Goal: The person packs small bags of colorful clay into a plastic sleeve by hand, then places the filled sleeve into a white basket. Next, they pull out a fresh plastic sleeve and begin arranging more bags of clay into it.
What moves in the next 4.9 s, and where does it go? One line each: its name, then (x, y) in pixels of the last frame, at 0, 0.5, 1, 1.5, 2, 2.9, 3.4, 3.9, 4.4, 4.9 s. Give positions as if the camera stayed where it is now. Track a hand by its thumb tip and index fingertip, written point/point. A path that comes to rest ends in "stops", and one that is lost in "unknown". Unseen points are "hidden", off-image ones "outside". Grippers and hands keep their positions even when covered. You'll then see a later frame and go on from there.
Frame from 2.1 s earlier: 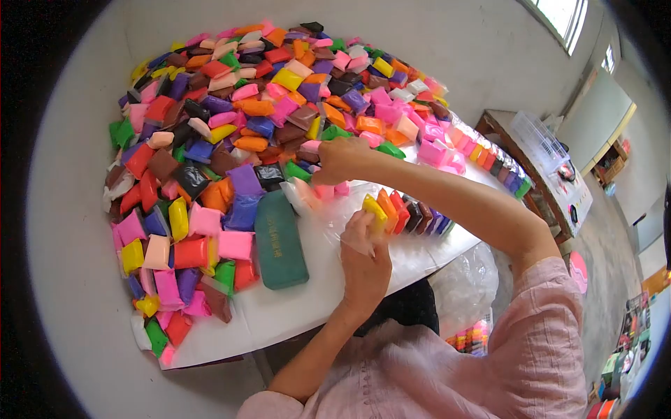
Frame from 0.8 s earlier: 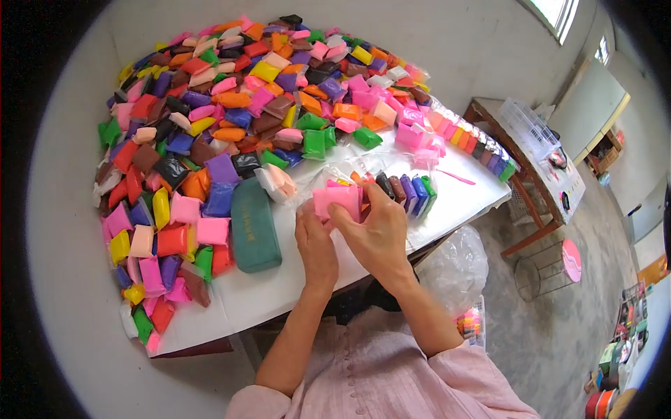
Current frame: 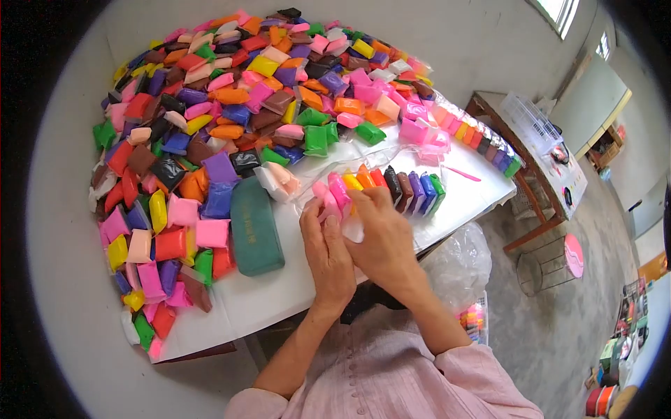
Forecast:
clear plastic sleeve of colorful clay bags: (384, 192) (367, 188) (374, 183) (378, 185) (363, 181) (376, 181) (372, 183) stops
pair of white and peach clay bags: (278, 181) (278, 181) (278, 181) (278, 181) (278, 181) (328, 194) (366, 204) (333, 188) (328, 191) (320, 195)
left hand: (329, 215)/(324, 196) (342, 217)/(326, 189) (344, 212)/(324, 175) (338, 214)/(325, 182) (335, 218)/(327, 182) (338, 222)/(329, 199) (334, 226)/(317, 187) (329, 229)/(321, 208) (308, 207)/(294, 206) (303, 207)/(303, 218)
right hand: (343, 221)/(354, 191) (387, 166)/(382, 134) (367, 206)/(367, 188) (349, 203)/(348, 186) (362, 195)/(354, 175) (259, 170)/(265, 162) (362, 208)/(371, 204) (329, 186)/(348, 194) (323, 195)/(345, 193) (319, 206)/(341, 188)

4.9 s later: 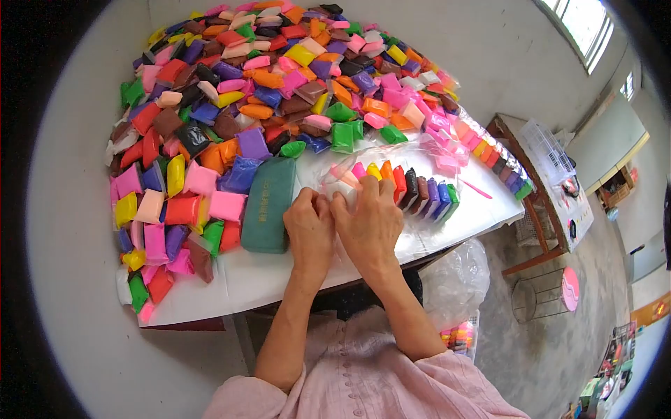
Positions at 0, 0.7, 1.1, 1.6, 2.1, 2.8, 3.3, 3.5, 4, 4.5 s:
pair of white and peach clay bags: (341, 185) (343, 193) (338, 199) (345, 202) (342, 198) (332, 194) (335, 202) (339, 202) (335, 200) (334, 192)
left hand: (322, 195)/(320, 205) (325, 194)/(321, 193) (318, 195)/(318, 193) (318, 193)/(314, 198) (320, 197)/(315, 201) (322, 206)/(318, 196) (340, 230)/(332, 185) (346, 226)/(336, 184) (342, 216)/(333, 181) (341, 208)/(328, 173)
right hand: (338, 195)/(362, 182) (338, 206)/(357, 192) (337, 218)/(344, 190) (345, 213)/(356, 194) (338, 203)/(356, 193) (332, 228)/(340, 197) (357, 232)/(348, 193) (367, 214)/(362, 186) (354, 192)/(358, 186) (357, 196)/(364, 195)

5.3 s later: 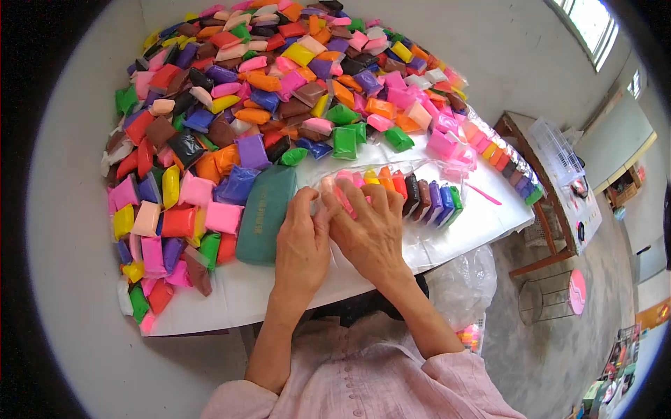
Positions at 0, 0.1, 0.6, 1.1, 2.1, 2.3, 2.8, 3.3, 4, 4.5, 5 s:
pair of pink clay bags: (350, 181) (350, 181) (351, 182) (355, 195) (353, 197) (352, 196) (353, 200) (354, 205) (354, 193) (353, 189) hidden
left hand: (319, 216)/(315, 192) (317, 210)/(315, 193) (314, 221)/(316, 212) (315, 226)/(314, 214) (341, 227)/(324, 179) (340, 219)/(323, 181) (341, 222)/(322, 184) (349, 217)/(327, 194) (328, 189)/(302, 156) (322, 215)/(301, 157) (401, 216)/(415, 151)
right hand: (331, 217)/(331, 186) (331, 216)/(332, 185) (334, 213)/(338, 184) (371, 248)/(374, 224) (431, 224)/(467, 179) (432, 219)/(458, 180) (424, 220)/(455, 189) (426, 203)/(453, 169) (451, 187)/(449, 163) (450, 204)/(444, 170) (447, 208)/(444, 181)

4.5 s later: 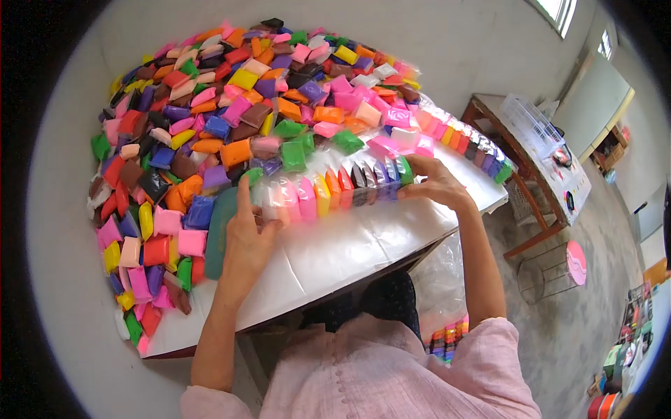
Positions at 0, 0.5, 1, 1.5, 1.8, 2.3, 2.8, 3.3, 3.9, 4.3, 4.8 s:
left hand: (274, 227)/(247, 177) (349, 217)/(354, 151) (351, 214)/(357, 166) (355, 217)/(358, 167) (356, 214)/(359, 170) (356, 214)/(358, 171) (316, 224)/(318, 154) (306, 221)/(307, 187) (261, 240)/(238, 177) (279, 236)/(253, 193) (252, 184)/(247, 203)
right hand: (401, 197)/(393, 164) (400, 201)/(395, 175) (399, 202)/(397, 177) (405, 202)/(405, 142) (391, 206)/(371, 158) (390, 208)/(374, 165) (362, 212)/(341, 144) (335, 223)/(325, 185) (320, 233)/(297, 174) (301, 229)/(283, 187) (282, 237)/(272, 188)

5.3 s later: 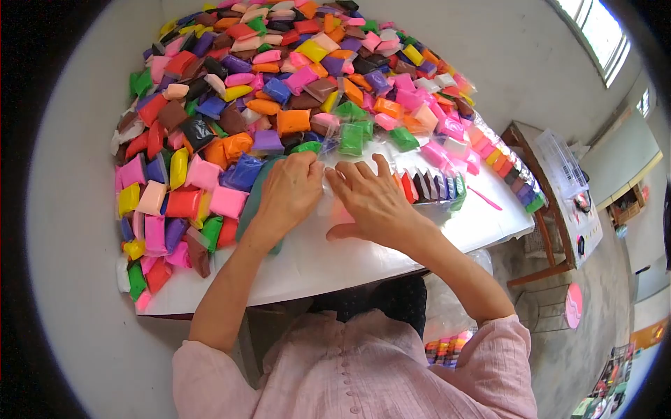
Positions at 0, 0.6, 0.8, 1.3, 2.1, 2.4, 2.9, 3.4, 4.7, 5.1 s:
clear plastic sleeve of colorful clay bags: (390, 190) (399, 187) (404, 191) (402, 186) (408, 187) (403, 189) (400, 191) (401, 187) (401, 193) (406, 196)
pair of pink clay bags: hidden hidden (378, 188) (357, 180) hidden hidden hidden hidden hidden hidden
left hand: (317, 161)/(303, 172) (321, 161)/(310, 174) (337, 158)/(320, 153) (444, 215)/(462, 176) (416, 213)/(438, 154) (411, 215)/(421, 165) (412, 212)/(428, 173) (403, 209)/(421, 185) (400, 199)/(413, 179) (408, 192)/(407, 180)
right hand: (332, 234)/(331, 174) (342, 231)/(338, 166) (396, 205)/(399, 161) (458, 213)/(463, 175) (475, 166)/(476, 148) (447, 133)/(444, 103) (414, 143)/(395, 115) (398, 142)/(398, 138) (419, 159)/(418, 155) (424, 176)/(421, 171)

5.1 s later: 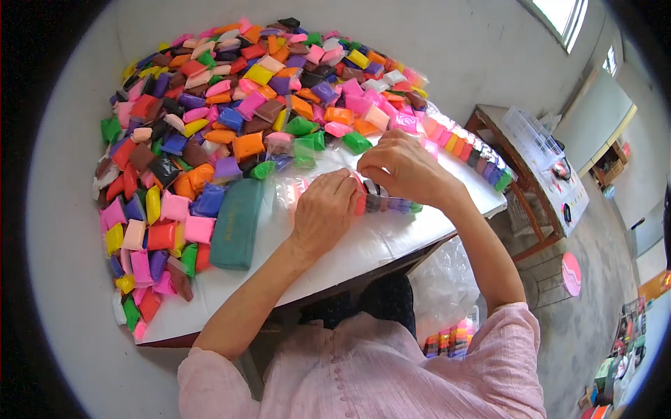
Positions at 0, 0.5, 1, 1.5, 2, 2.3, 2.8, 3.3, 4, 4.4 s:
pair of white and peach clay bags: (289, 195) (289, 190) (290, 185) (290, 180) (289, 184) (290, 182) hidden hidden hidden (286, 186)
left hand: (357, 192)/(354, 182) (359, 195)/(345, 177) (347, 197)/(342, 181) (328, 208)/(334, 200) (324, 219)/(326, 207) (326, 218)/(325, 203) (337, 201)/(339, 162) (337, 200)/(339, 161) (340, 205)/(344, 161) (381, 210)/(386, 167)
right hand: (367, 174)/(365, 170) (370, 191)/(369, 189) (372, 196)/(371, 193) (370, 198)/(369, 199) (369, 203)/(371, 203) (371, 208)/(368, 202) (368, 210)/(363, 198) (414, 204)/(435, 159) (412, 199)/(426, 160) (412, 195)/(416, 184)

